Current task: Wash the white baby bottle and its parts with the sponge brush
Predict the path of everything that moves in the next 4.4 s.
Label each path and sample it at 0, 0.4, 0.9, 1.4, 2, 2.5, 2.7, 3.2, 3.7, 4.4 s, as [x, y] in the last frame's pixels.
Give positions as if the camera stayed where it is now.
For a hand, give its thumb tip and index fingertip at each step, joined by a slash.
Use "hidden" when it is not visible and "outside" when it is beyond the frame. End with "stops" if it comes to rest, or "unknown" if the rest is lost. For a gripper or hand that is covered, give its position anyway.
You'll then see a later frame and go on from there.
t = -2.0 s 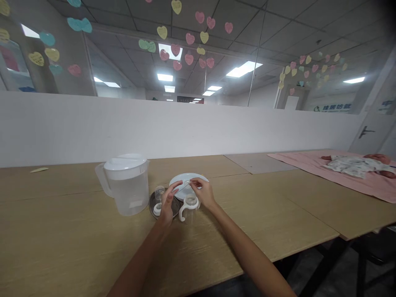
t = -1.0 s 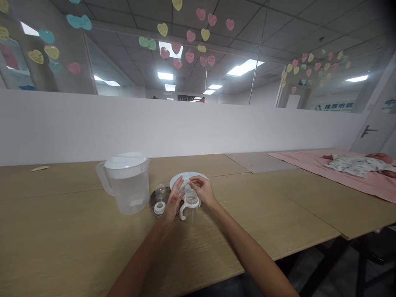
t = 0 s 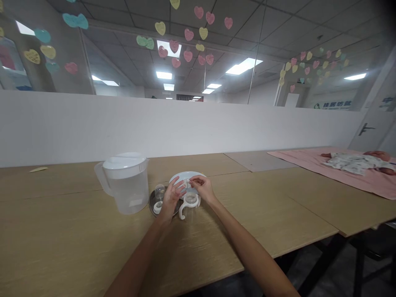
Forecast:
left hand: [177, 189]/[179, 176] [175, 187]/[179, 177] [175, 186]/[179, 176] [180, 188]/[181, 177] [183, 191]/[182, 178] [184, 191]/[182, 179] [179, 187]/[180, 178] [182, 189]/[181, 179] [185, 191]/[181, 180] [186, 191]/[180, 180]

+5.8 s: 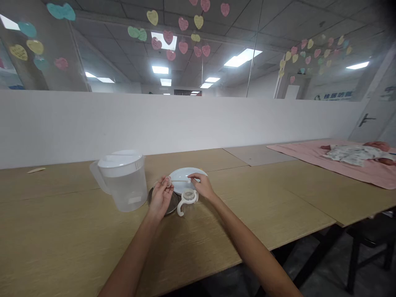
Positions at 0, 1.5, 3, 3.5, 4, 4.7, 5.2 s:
clear bottle nipple with straw: [168, 181] [180, 181] [185, 176] [182, 176] [185, 179] [172, 169] [181, 173]
thin wire straw brush: [182, 181] [186, 179] [200, 172] [194, 172] [194, 173] [233, 172] [229, 177]
left hand: [168, 179]/[165, 178] [184, 190]/[179, 180] [176, 188]/[177, 182] [176, 188]/[178, 181] [181, 188]/[184, 188] [170, 177]/[173, 177] [182, 174]/[184, 175]
right hand: [193, 179]/[187, 178] [186, 180]/[183, 181] [207, 164]/[207, 167] [198, 168]/[198, 167] [197, 167]/[194, 171] [243, 166]/[240, 167] [239, 174]/[237, 173]

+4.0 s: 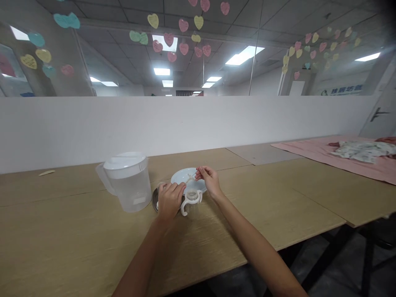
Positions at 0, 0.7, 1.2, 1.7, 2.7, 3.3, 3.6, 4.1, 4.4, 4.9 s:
white bottle collar ring: [158, 205] [158, 205] [158, 205] [158, 205] [158, 205] [160, 196] [162, 191] [163, 184] [183, 188] [197, 194]
clear bottle nipple with straw: [187, 179] [175, 170] [184, 173] [190, 179] [186, 185] [161, 193] [162, 190] [163, 185] [179, 190] [194, 195]
thin wire straw brush: [197, 173] [236, 172] [232, 176] [230, 176] [223, 180] [213, 182] [210, 184] [209, 189] stops
left hand: [184, 188]/[187, 188] [173, 177]/[176, 177] [185, 174]/[187, 175] [190, 178]/[190, 181] [187, 186]/[189, 183] [161, 199]/[164, 198] [163, 201]/[166, 198] [160, 191]/[164, 187] [174, 198]/[178, 196] [191, 205]/[194, 211]
right hand: [199, 167]/[197, 171] [246, 165]/[243, 166] [242, 173]/[240, 173] [234, 172]/[233, 173] [227, 175]/[228, 175] [219, 181]/[216, 182] [213, 186]/[212, 188] [217, 176]/[212, 176] [187, 205]/[185, 192] [194, 194]/[194, 191]

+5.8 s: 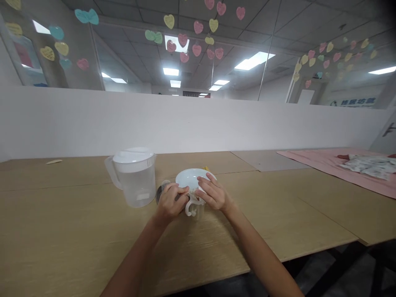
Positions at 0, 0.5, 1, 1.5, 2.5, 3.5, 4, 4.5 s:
white bottle collar ring: [197, 192] [213, 185] [198, 191] [196, 194] [198, 194] [196, 193] stops
clear bottle nipple with straw: [192, 191] [212, 182] [199, 187] [198, 187] [199, 188] [197, 188] stops
left hand: [186, 195]/[187, 200] [201, 205]/[194, 186] [199, 207]/[194, 186] [199, 209]/[194, 188] [200, 208]/[193, 195] [198, 206]/[195, 189] [199, 204]/[191, 185] [198, 201]/[195, 189]
right hand: [200, 196]/[195, 197] [205, 183]/[212, 178] [199, 189]/[196, 186] [204, 191]/[198, 180] [205, 190]/[203, 187] [203, 187]/[200, 186] [200, 188]/[194, 191] [196, 189]/[195, 188]

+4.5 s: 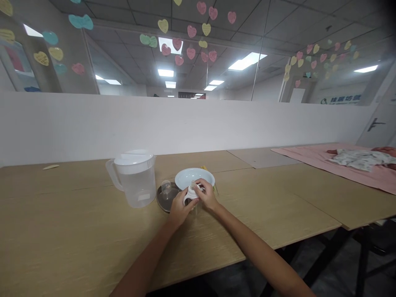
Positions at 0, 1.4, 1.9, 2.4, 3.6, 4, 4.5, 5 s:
clear dome bottle cap: [166, 187] [168, 188] [175, 185] [195, 186] [196, 186] [196, 184] [197, 184] [203, 183]
left hand: [197, 199]/[193, 187] [173, 194]/[170, 186] [182, 191]/[174, 183] [193, 195]/[194, 181] [194, 197]/[190, 184] [194, 196]/[189, 183] [198, 203]/[189, 181] [199, 202]/[189, 181]
right hand: [194, 187]/[193, 187] [193, 188]/[193, 189] [189, 198]/[195, 176] [190, 194]/[195, 177] [190, 191]/[197, 179] [190, 190]/[197, 178] [201, 186]/[200, 178] [199, 187]/[199, 179]

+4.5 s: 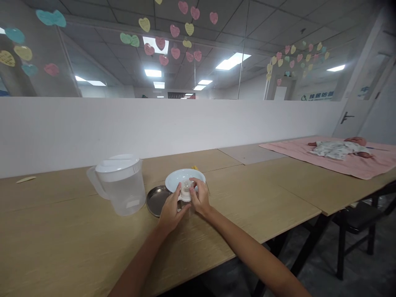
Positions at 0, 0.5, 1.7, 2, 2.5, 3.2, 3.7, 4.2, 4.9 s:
white bottle collar ring: [186, 192] [187, 193] [188, 194] [188, 194] [187, 193] [189, 193] [187, 191] [193, 187] [200, 175]
clear dome bottle cap: [186, 186] [193, 184] [200, 179] [196, 183] [195, 186] [199, 183] [195, 186] hidden hidden
clear bottle nipple with straw: [186, 187] hidden [188, 189] [188, 189] [187, 188] [189, 188] [187, 186] [194, 182] [201, 172]
left hand: [188, 205]/[179, 183] [190, 204]/[178, 184] [190, 204]/[185, 188] [189, 205]/[184, 188] [189, 205]/[184, 188] [190, 205]/[182, 186] [189, 206]/[182, 187] [190, 206]/[184, 187] [190, 206]/[185, 189]
right hand: [191, 188]/[189, 180] [189, 189]/[189, 180] [198, 181]/[199, 169] [197, 188]/[190, 180] [193, 182]/[189, 188] [198, 187]/[196, 172] [194, 192]/[193, 177] [189, 188]/[192, 175] [203, 173]/[201, 170]

